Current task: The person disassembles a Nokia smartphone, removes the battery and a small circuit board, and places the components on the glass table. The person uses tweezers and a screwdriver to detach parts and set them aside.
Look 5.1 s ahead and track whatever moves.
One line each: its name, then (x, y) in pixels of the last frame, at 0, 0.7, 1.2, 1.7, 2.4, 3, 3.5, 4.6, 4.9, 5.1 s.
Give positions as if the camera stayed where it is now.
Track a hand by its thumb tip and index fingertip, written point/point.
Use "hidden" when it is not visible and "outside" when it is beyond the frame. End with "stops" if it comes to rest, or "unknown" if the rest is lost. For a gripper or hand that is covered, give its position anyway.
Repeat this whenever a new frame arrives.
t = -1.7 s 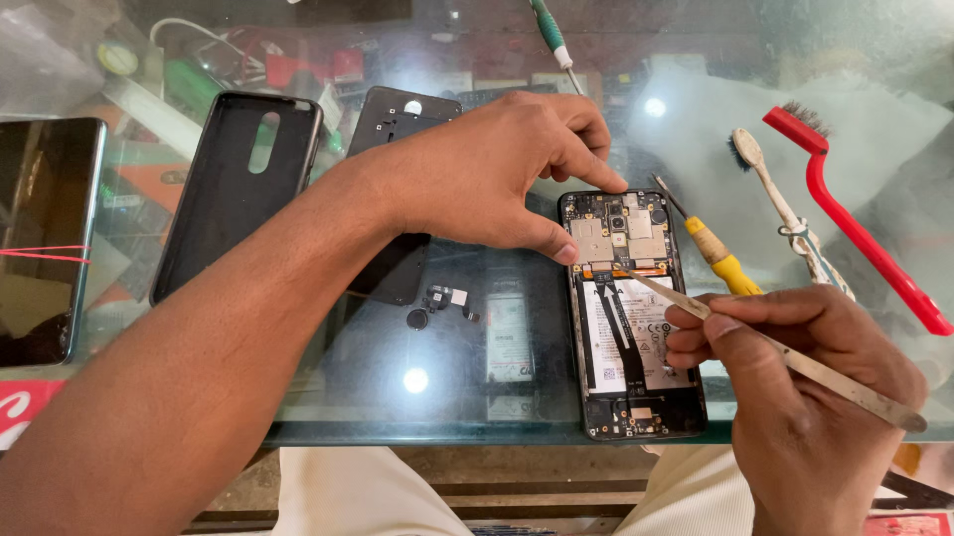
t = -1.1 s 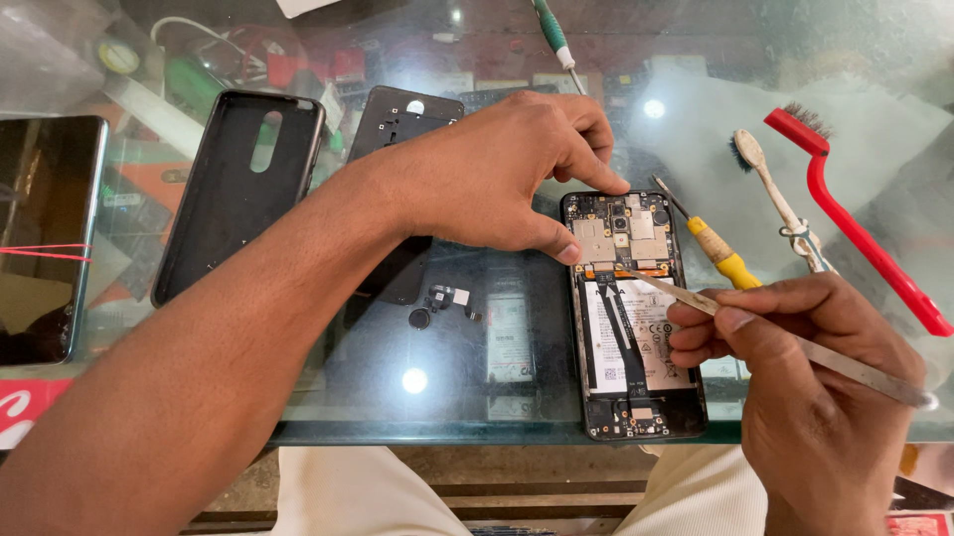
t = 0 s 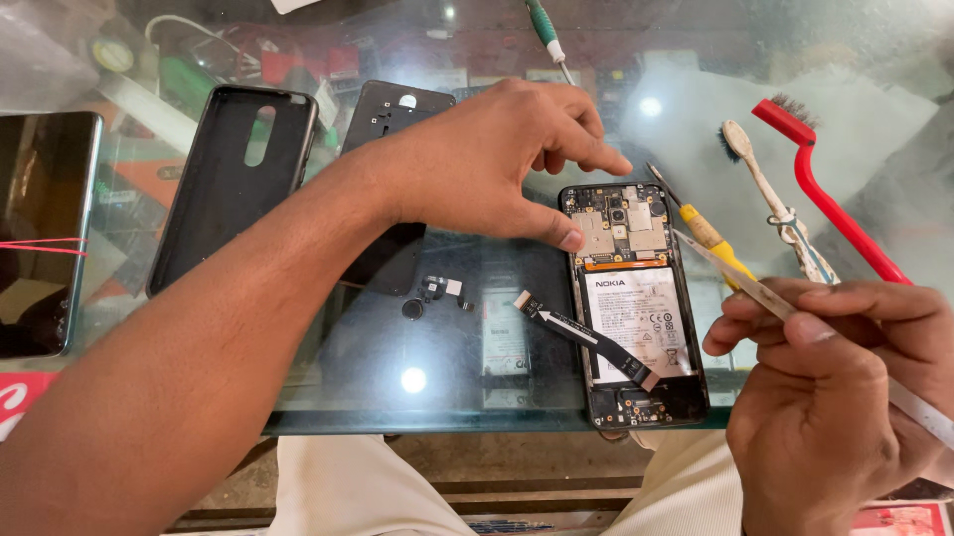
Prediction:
metal tweezers: (820, 338) (823, 350) (808, 337) (801, 330) (801, 326) (815, 350) (838, 378) (858, 354) (855, 393) (860, 416)
black flex ribbon cable: (587, 338) (594, 337) (439, 271) (178, 187) (263, 169) (270, 168) stops
left hand: (568, 255)/(627, 174) (530, 351)/(548, 332) (420, 304)/(409, 272) (198, 235)/(169, 204) (250, 187)/(248, 169) (489, 214)/(488, 184) (597, 167)/(615, 163) (568, 234)/(617, 179) stops
right hand: (816, 322)/(821, 317) (796, 327)/(818, 325) (795, 315)/(820, 309) (790, 310)/(806, 301) (784, 305)/(802, 295) (793, 316)/(808, 314) (810, 347)/(839, 338) (867, 389)/(878, 376) (866, 402)/(878, 397) (832, 392)/(855, 394)

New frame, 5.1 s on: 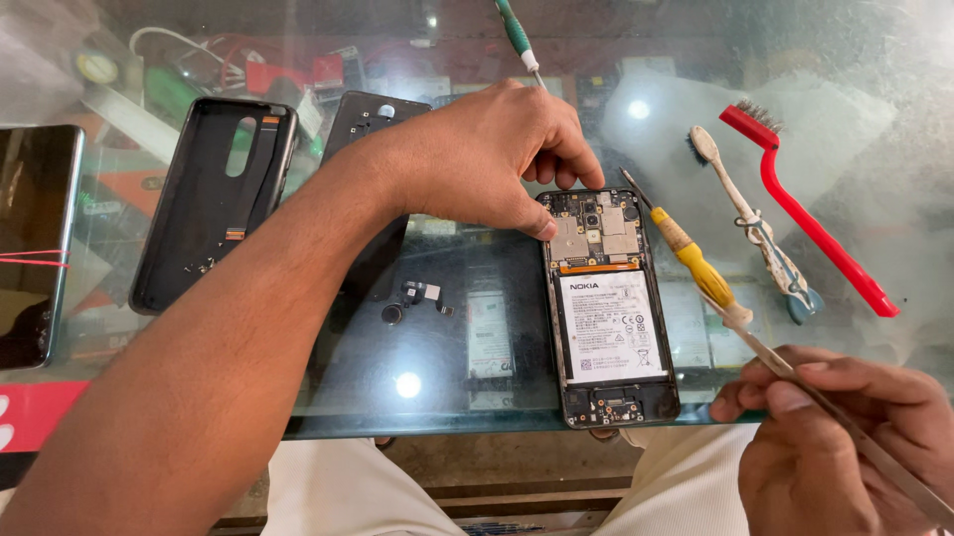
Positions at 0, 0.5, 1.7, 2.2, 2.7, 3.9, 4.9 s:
metal tweezers: (827, 408) (714, 382) (730, 326) (730, 323) (731, 323) (812, 418) (796, 373)
left hand: (545, 239)/(592, 184) (543, 241)/(616, 186) (544, 250)/(603, 186) (545, 247)/(604, 184) (544, 248)/(603, 185) (591, 287)/(564, 266) (557, 273)/(550, 248)
right hand: (801, 386)/(822, 387) (684, 352)/(697, 337) (711, 308)/(694, 298) (710, 307)/(691, 297) (712, 311)/(694, 301) (833, 434)/(801, 379) (752, 328)/(767, 316)

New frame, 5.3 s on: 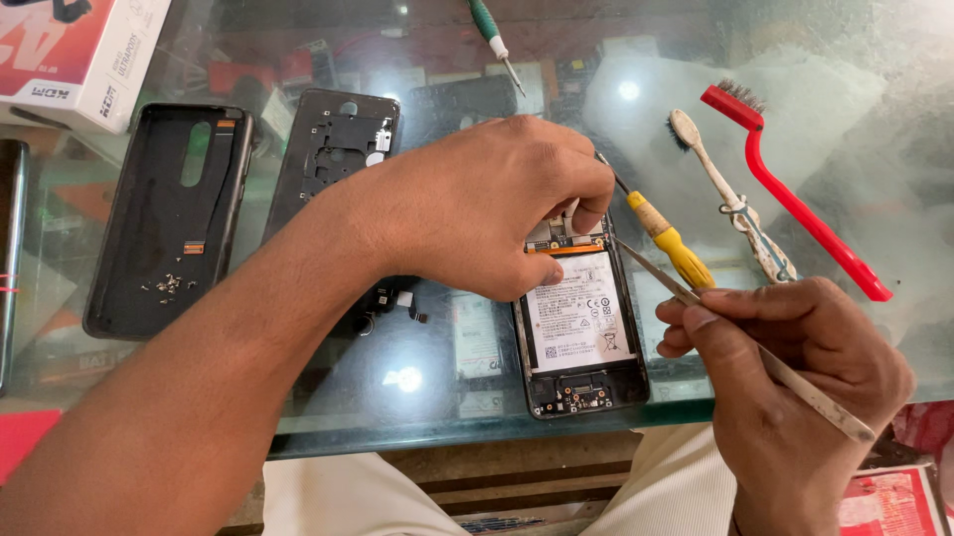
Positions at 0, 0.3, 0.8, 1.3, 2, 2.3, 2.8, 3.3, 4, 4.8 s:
metal tweezers: (748, 344) (742, 339) (739, 336) (742, 330) (747, 335) (747, 335) (749, 334) (753, 327) (776, 346) (774, 351)
left hand: (541, 274)/(558, 231) (541, 276)/(570, 232) (542, 276)/(573, 233) (541, 276)/(572, 233) (540, 277)/(583, 234) (540, 279)/(580, 239) (543, 280)/(584, 239) (544, 279)/(589, 236) (543, 281)/(590, 242) (566, 248)/(589, 229)
right hand: (704, 295)/(712, 297) (702, 294)/(709, 300) (701, 296)/(707, 298) (705, 299)/(711, 302) (707, 297)/(716, 302) (705, 297)/(714, 303) (708, 299)/(713, 301) (718, 294)/(721, 297) (736, 302)/(745, 311) (733, 307)/(736, 296)

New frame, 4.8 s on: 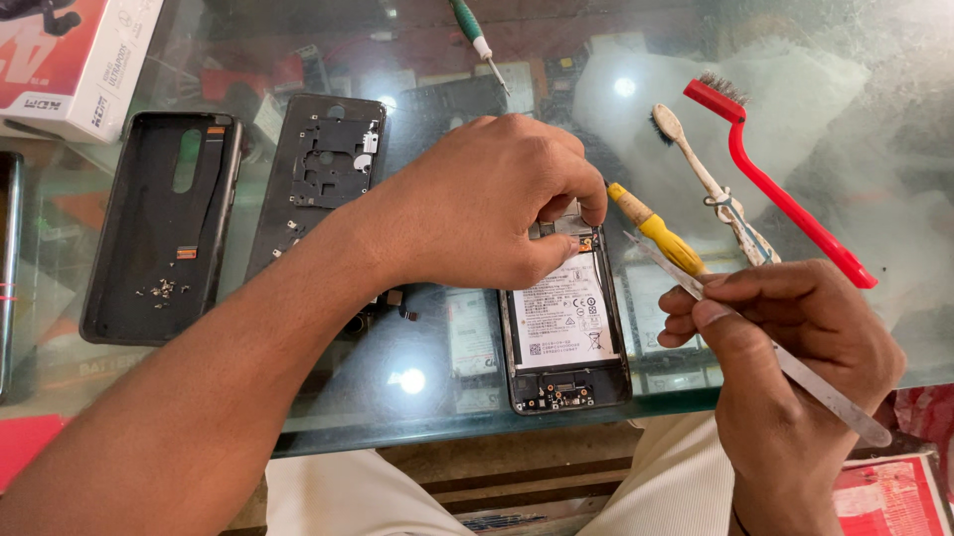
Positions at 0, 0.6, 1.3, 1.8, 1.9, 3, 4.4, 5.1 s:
metal tweezers: (760, 339) (776, 360) (705, 487) (704, 470) (705, 470) (733, 468) (692, 484) (657, 482)
opened Nokia smartphone: (559, 292) (560, 282) (569, 278) (570, 276) (570, 276) (577, 274) (550, 268) (560, 254)
left hand: (554, 243)/(576, 224) (545, 233)/(568, 209) (514, 333)/(577, 203) (523, 334)/(582, 197) (523, 334)/(582, 196) (533, 331)/(590, 193) (557, 434)/(541, 379) (581, 433)/(552, 357)
right hand: (719, 298)/(722, 287) (739, 316)/(750, 314) (649, 442)/(675, 435) (658, 431)/(690, 438) (659, 431)/(691, 439) (683, 440)/(707, 442) (627, 431)/(654, 424) (600, 414)/(629, 421)

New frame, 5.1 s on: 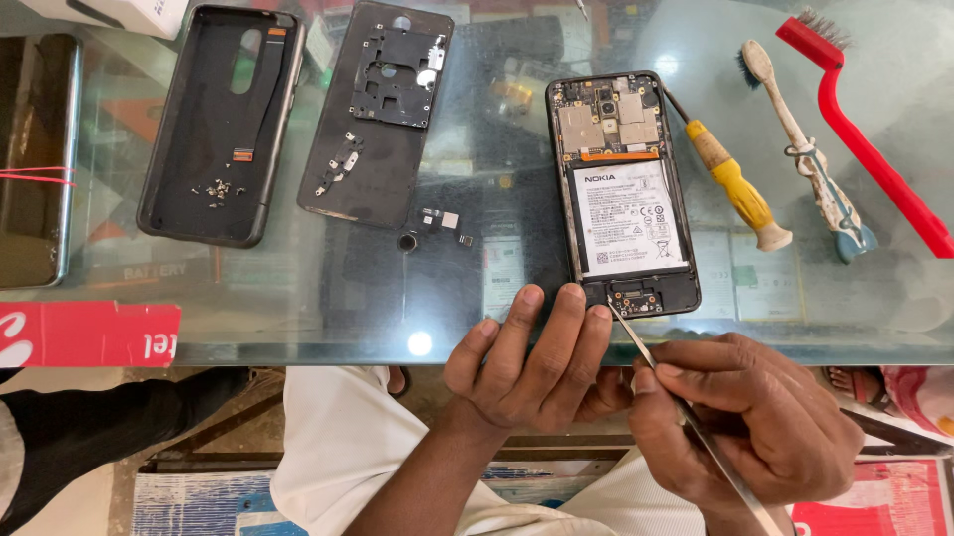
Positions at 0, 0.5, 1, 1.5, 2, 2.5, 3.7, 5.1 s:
metal tweezers: (701, 430) (683, 433) (681, 430) (675, 431) (702, 448) (805, 391) (793, 342) (791, 347)
opened Nokia smartphone: (622, 197) (625, 197) (626, 197) (625, 197) (627, 200) (634, 201) (647, 203) (663, 199)
left hand: (622, 379)/(599, 303) (617, 376)/(599, 309) (620, 371)/(600, 313) (611, 342)/(602, 315) (619, 374)/(602, 313) (612, 374)/(601, 316) (628, 306)/(612, 291) (619, 296)/(619, 291)
right hand: (646, 361)/(677, 370) (641, 351)/(672, 378) (645, 355)/(671, 378) (631, 366)/(670, 389) (660, 379)/(703, 408) (769, 305)/(773, 298) (743, 280)/(766, 242) (736, 282)/(765, 242)

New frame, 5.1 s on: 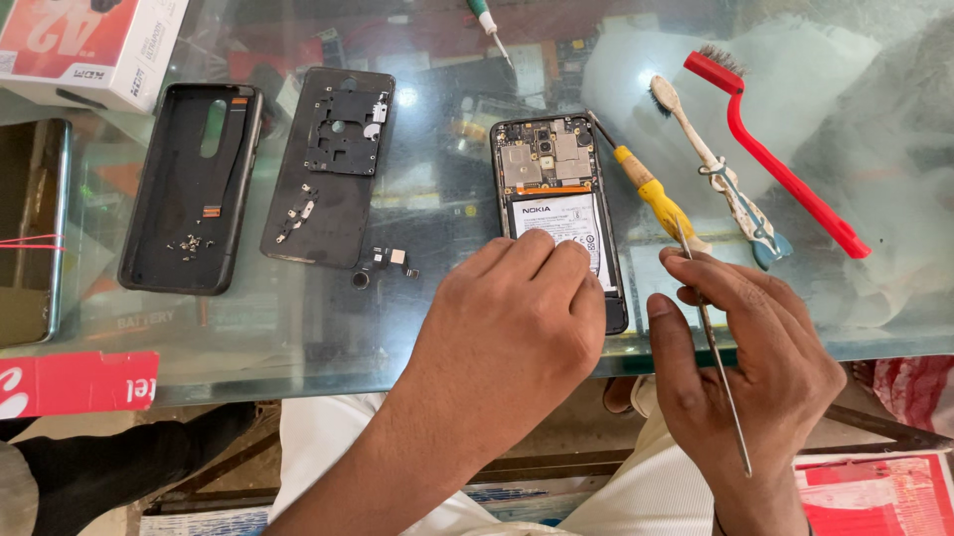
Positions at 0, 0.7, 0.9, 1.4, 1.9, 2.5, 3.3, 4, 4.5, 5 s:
metal tweezers: (714, 351) (736, 324) (717, 304) (699, 303) (673, 299) (642, 293) (650, 297) (650, 301) (650, 307) (656, 296)
left hand: (558, 314)/(556, 310) (567, 300)/(585, 278) (566, 204)/(565, 199) (578, 224)/(556, 214) (548, 253)/(539, 237) (574, 214)/(549, 202) (581, 168)/(558, 160) (586, 182)/(564, 164) (591, 188)/(567, 162) (587, 199)/(567, 159)
right hand: (665, 294)/(679, 257) (698, 264)/(683, 230) (675, 236)/(697, 230) (665, 249)/(679, 238) (644, 260)/(660, 247) (616, 269)/(632, 249) (624, 266)/(638, 242) (621, 277)/(637, 256) (618, 278)/(631, 249) (630, 267)/(640, 246)

